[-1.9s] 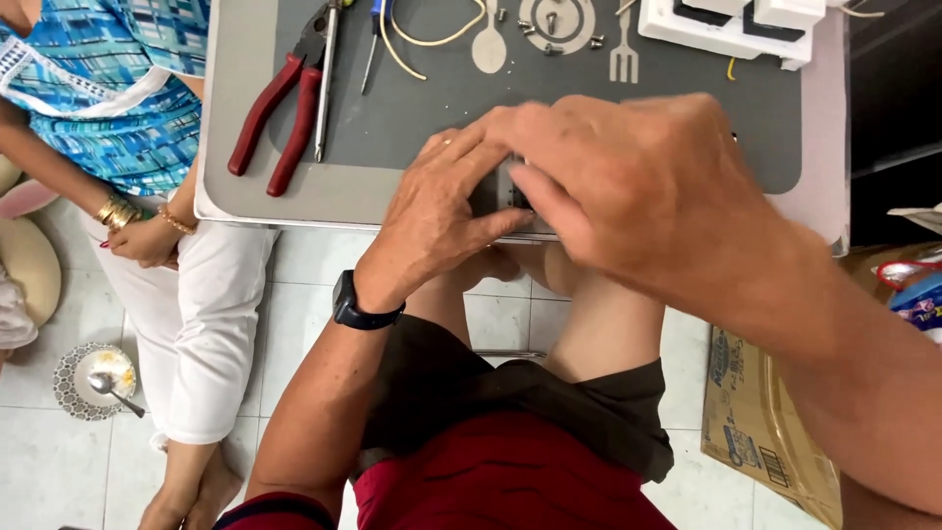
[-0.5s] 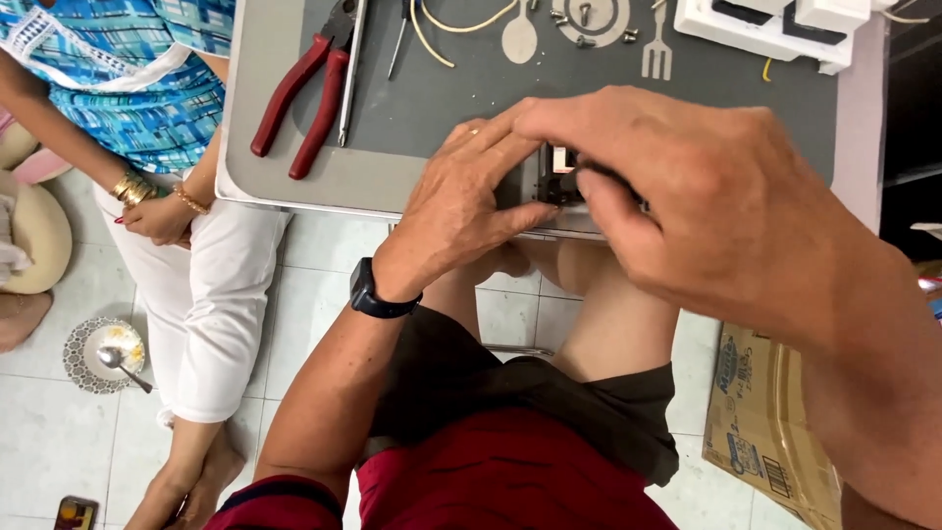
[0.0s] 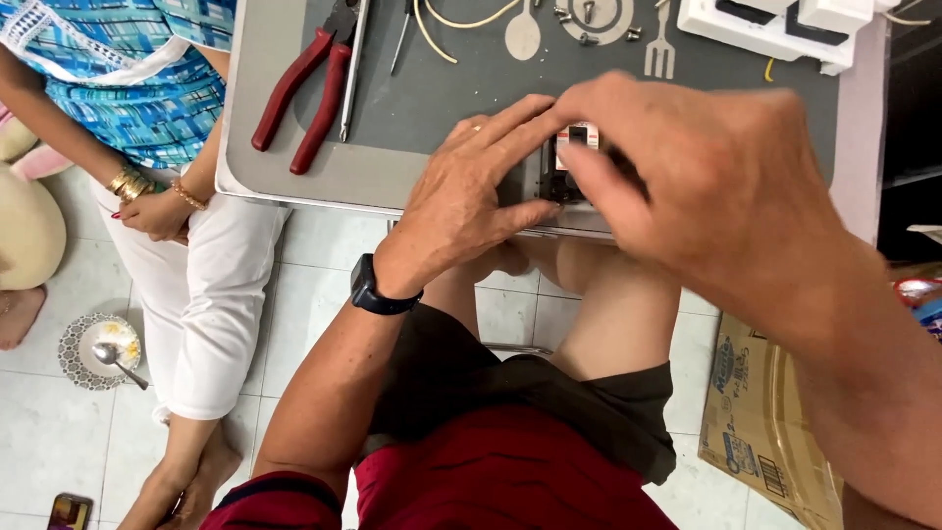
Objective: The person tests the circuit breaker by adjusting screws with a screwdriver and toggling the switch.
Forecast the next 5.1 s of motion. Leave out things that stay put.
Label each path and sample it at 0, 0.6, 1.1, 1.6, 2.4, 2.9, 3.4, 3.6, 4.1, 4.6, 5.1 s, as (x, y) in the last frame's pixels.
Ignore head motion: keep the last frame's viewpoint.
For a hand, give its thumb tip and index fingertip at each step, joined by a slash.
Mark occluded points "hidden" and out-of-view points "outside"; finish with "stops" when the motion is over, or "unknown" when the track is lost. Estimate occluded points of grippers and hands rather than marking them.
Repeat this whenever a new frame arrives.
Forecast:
right hand: (584, 133)/(573, 114) (613, 169)/(546, 95) (574, 121)/(572, 105) (610, 151)/(536, 118) (600, 152)/(555, 114) (590, 160)/(560, 81) (594, 145)/(570, 100) (607, 156)/(558, 84) (584, 150)/(569, 105) (603, 166)/(541, 92) (589, 156)/(554, 118)

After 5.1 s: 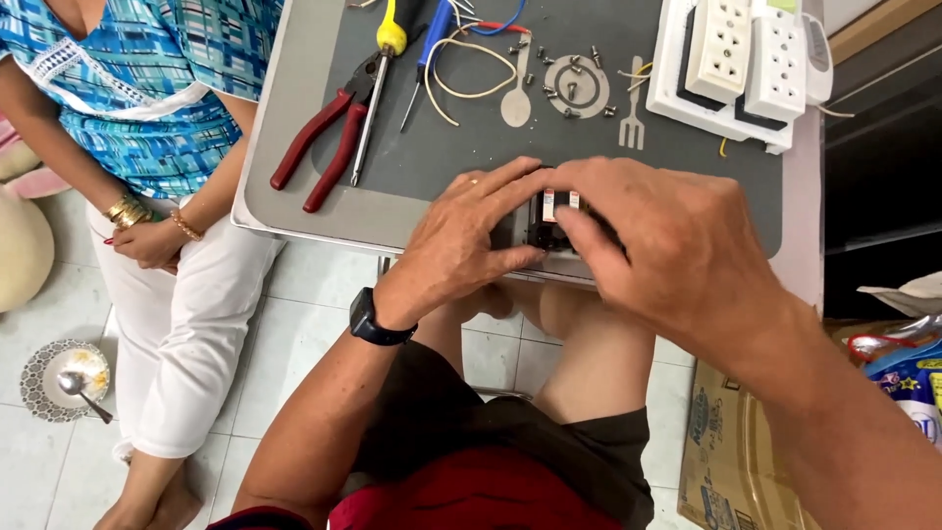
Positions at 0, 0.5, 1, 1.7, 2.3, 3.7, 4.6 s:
black screwdriver with blue cap: (601, 221) (595, 220) (604, 227) (618, 215) (609, 220) (584, 53) (685, 177)
small metal screw: (528, 79) (528, 79) (528, 79) (528, 79) (528, 79) (527, 77) (565, 168)
right hand: (577, 211)/(548, 180) (577, 220)/(550, 162) (574, 212)/(549, 179) (588, 209)/(582, 173) (590, 236)/(584, 150) (597, 36)/(609, 50) (703, 169)/(731, 119)

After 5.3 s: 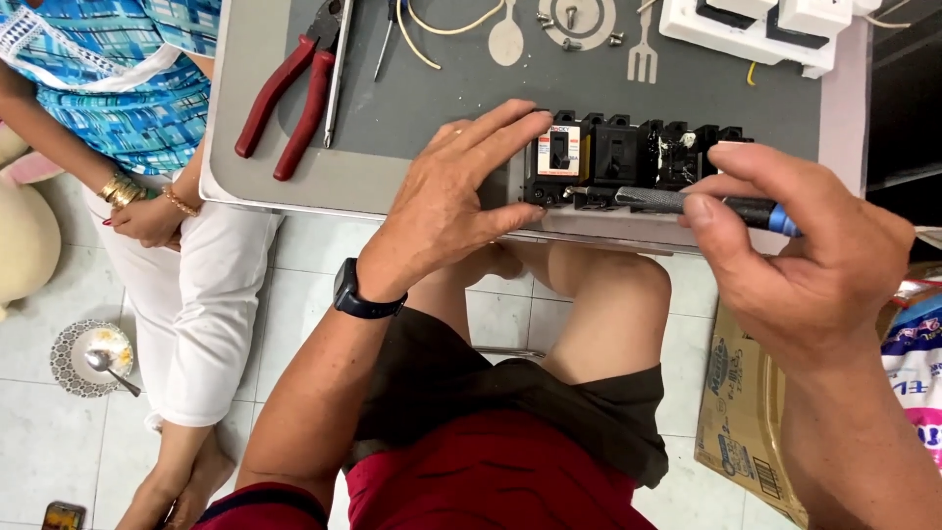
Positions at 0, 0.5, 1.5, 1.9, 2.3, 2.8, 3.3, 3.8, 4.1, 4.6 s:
black screwdriver with blue cap: (689, 205) (677, 211) (661, 187) (618, 172) (638, 163) (611, 177) (641, 153) (623, 160) (608, 161) (615, 166)
right hand: (698, 193)/(728, 147) (685, 208)/(692, 156) (681, 180)/(677, 106) (631, 172)/(566, 72) (636, 149)/(612, 94) (628, 183)/(557, 105) (607, 143)/(593, 80) (618, 160)/(574, 102) (612, 165)/(564, 108) (618, 174)/(590, 132)

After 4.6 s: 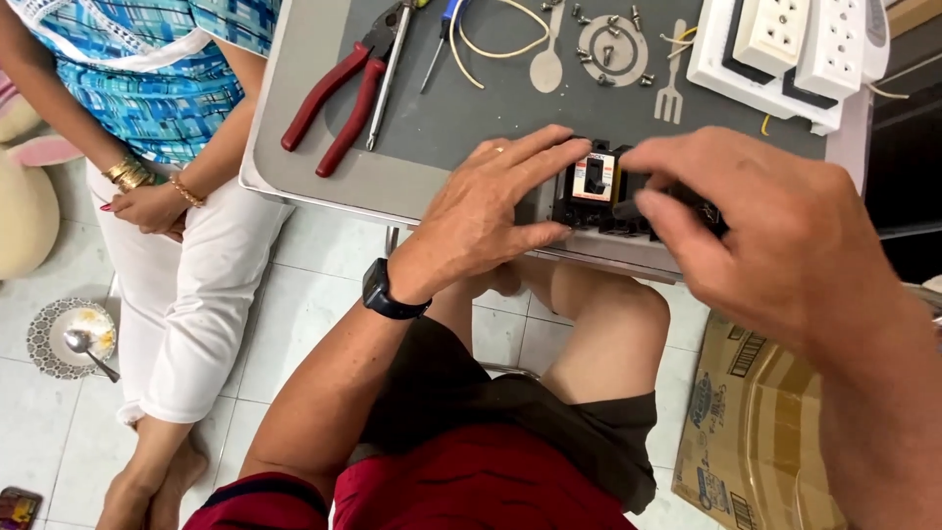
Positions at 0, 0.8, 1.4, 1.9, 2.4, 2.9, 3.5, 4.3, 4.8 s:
right hand: (663, 204)/(643, 162) (677, 171)/(669, 137) (682, 162)/(679, 136) (680, 223)/(645, 155) (669, 194)/(665, 148) (671, 211)/(652, 155) (672, 220)/(643, 164) (666, 185)/(668, 139) (682, 200)/(639, 144)

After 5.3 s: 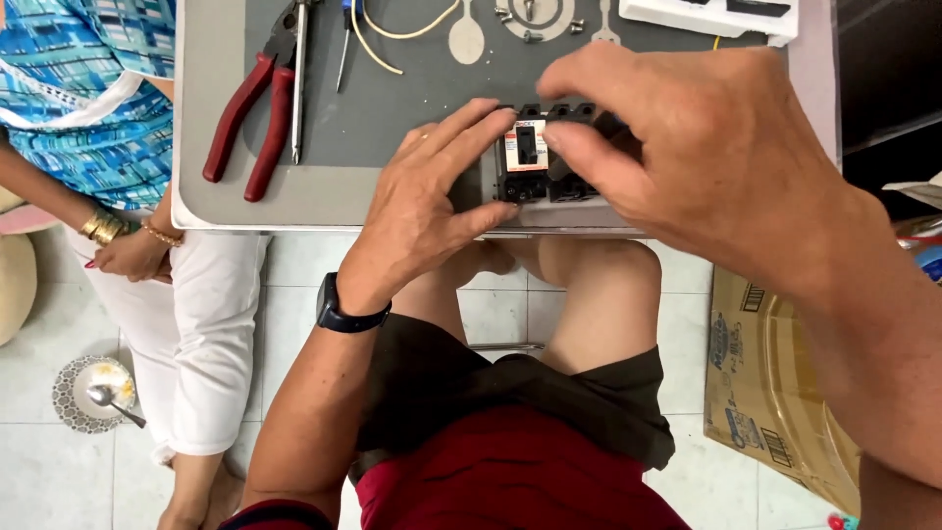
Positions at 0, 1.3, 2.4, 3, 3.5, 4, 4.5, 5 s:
black screwdriver with blue cap: (603, 147) (589, 140) (580, 158) (593, 153) (575, 153) (572, 149) (578, 150) (571, 157)
right hand: (565, 122)/(559, 87) (565, 134)/(553, 91) (587, 167)/(518, 104) (569, 144)/(524, 84) (559, 152)/(520, 105) (572, 155)/(522, 84) (557, 151)/(533, 104) (575, 163)/(521, 113)

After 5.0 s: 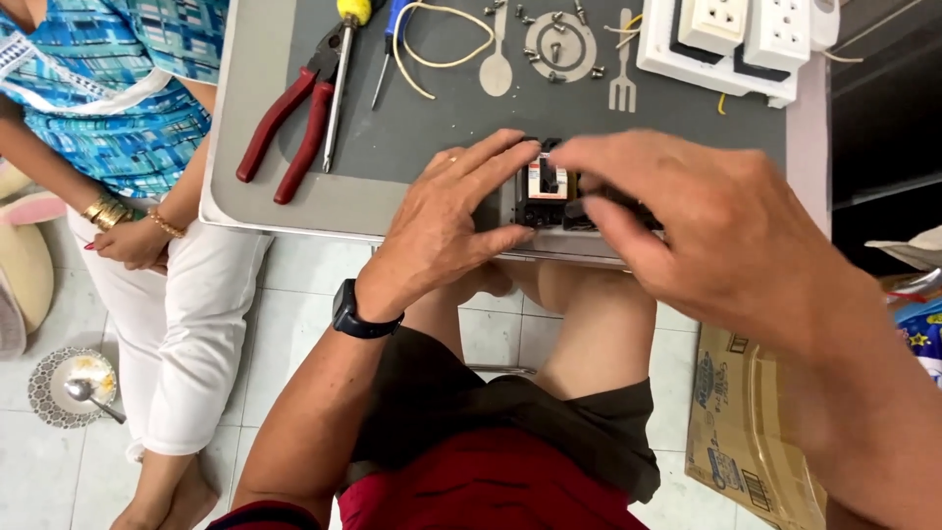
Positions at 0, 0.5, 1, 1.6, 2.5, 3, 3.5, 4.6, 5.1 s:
black screwdriver with blue cap: (606, 196) (617, 186) (603, 194) (617, 185) (600, 195) (590, 199) (606, 184) (598, 196) (585, 206)
right hand: (608, 201)/(564, 152) (592, 181)/(579, 150) (603, 195)/(557, 146) (592, 180)/(582, 140) (615, 204)/(563, 151) (581, 200)/(542, 161) (591, 190)/(560, 132) (599, 199)/(556, 152) (590, 213)/(523, 170)

